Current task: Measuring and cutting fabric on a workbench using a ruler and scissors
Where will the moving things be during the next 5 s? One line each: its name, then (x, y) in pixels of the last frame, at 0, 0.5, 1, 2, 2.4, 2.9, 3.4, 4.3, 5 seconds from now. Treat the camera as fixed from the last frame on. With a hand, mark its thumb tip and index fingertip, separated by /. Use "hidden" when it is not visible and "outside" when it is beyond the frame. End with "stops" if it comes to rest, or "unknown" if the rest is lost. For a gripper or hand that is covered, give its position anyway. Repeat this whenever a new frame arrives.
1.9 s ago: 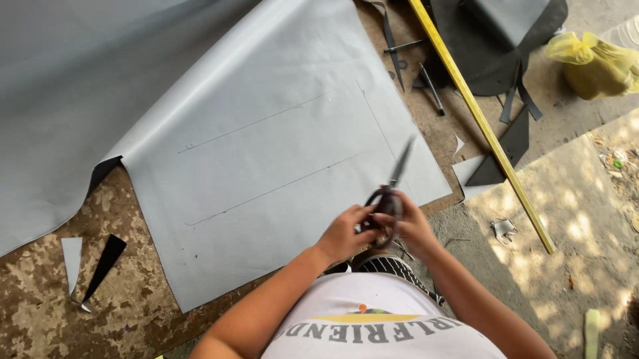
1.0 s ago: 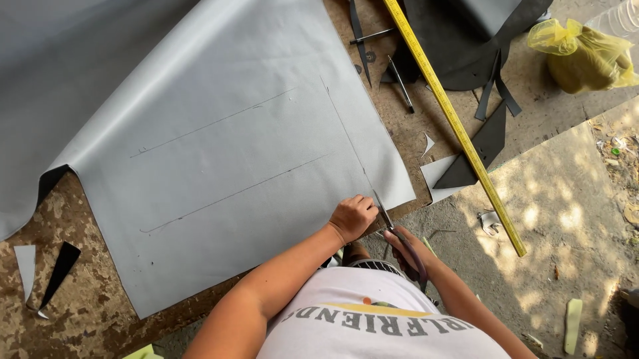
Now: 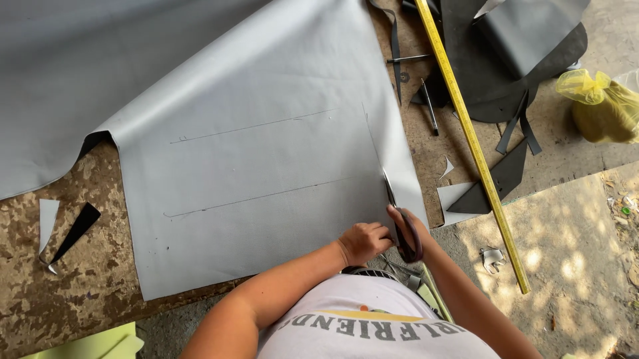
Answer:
dark-handled scissors: (397, 214) (390, 182) (384, 163) (397, 137) (417, 116) (424, 170) (414, 160) (368, 179) (318, 201)
large gray fabric sheet: (220, 130) (215, 125) (212, 118) (205, 102) (232, 120) (290, 113) (287, 104) (275, 94) (258, 112)
left hand: (393, 239)/(385, 245) (393, 243)/(387, 244) (391, 243)/(390, 242) (379, 207)/(367, 186) (390, 243)/(390, 247) (388, 208)/(373, 210) (377, 186)/(378, 186) (381, 200)/(380, 196) (382, 229)/(382, 223)
right hand: (390, 203)/(392, 214) (379, 174)/(384, 189) (368, 149)/(378, 161) (381, 126)/(388, 143) (404, 127)/(417, 132) (415, 180)/(425, 181) (406, 173)/(417, 170) (359, 194)/(368, 187) (307, 213)/(322, 205)

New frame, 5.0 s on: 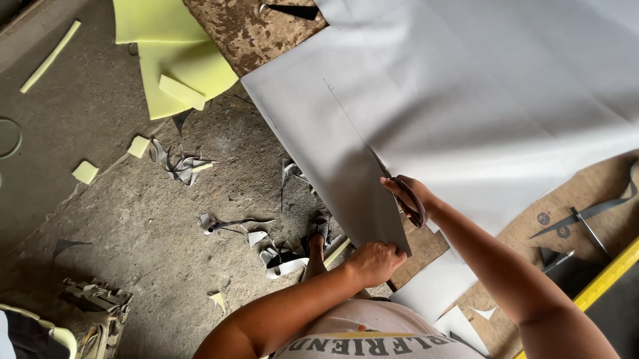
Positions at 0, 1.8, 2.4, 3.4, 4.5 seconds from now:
dark-handled scissors: (395, 186) (316, 76) (471, 248) (390, 217) (385, 241)
large gray fabric sheet: (464, 95) (530, 63) stops
rectangular gray fabric piece: hidden (245, 133) (412, 68) (399, 86) (401, 102)
left hand: (393, 258)/(397, 258) (251, 229)/(251, 231) (445, 13)/outside (376, 179)/(376, 179) (377, 201)/(377, 205)
right hand: (381, 180)/(391, 194) (305, 60)/(312, 82) (482, 233)/(459, 232) (386, 197)/(376, 214) (380, 219)/(374, 237)

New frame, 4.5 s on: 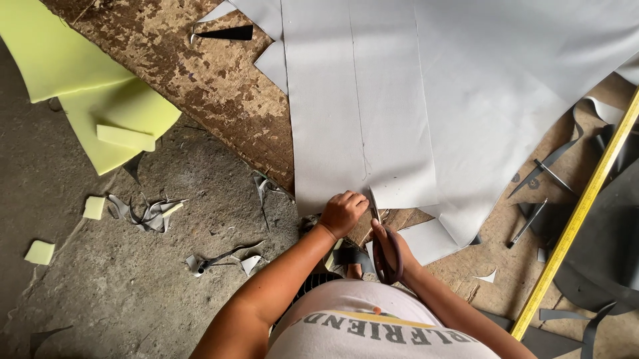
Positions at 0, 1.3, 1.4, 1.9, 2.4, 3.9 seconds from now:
dark-handled scissors: (382, 237) (379, 200) (379, 193) (373, 177) (368, 147) (346, 83)
rectangular gray fabric piece: (359, 100) (363, 140) (363, 145) (361, 152) (360, 159) (351, 142)
left hand: (363, 201)/(364, 205) (364, 248)/(359, 256) (364, 251)/(359, 258) (360, 262)/(367, 263) (357, 269)/(364, 270) (363, 227)/(373, 209)
right hand: (372, 219)/(370, 237) (371, 181)/(374, 201) (369, 176)/(373, 198) (362, 157)/(373, 184) (356, 129)/(366, 154) (334, 67)/(346, 89)

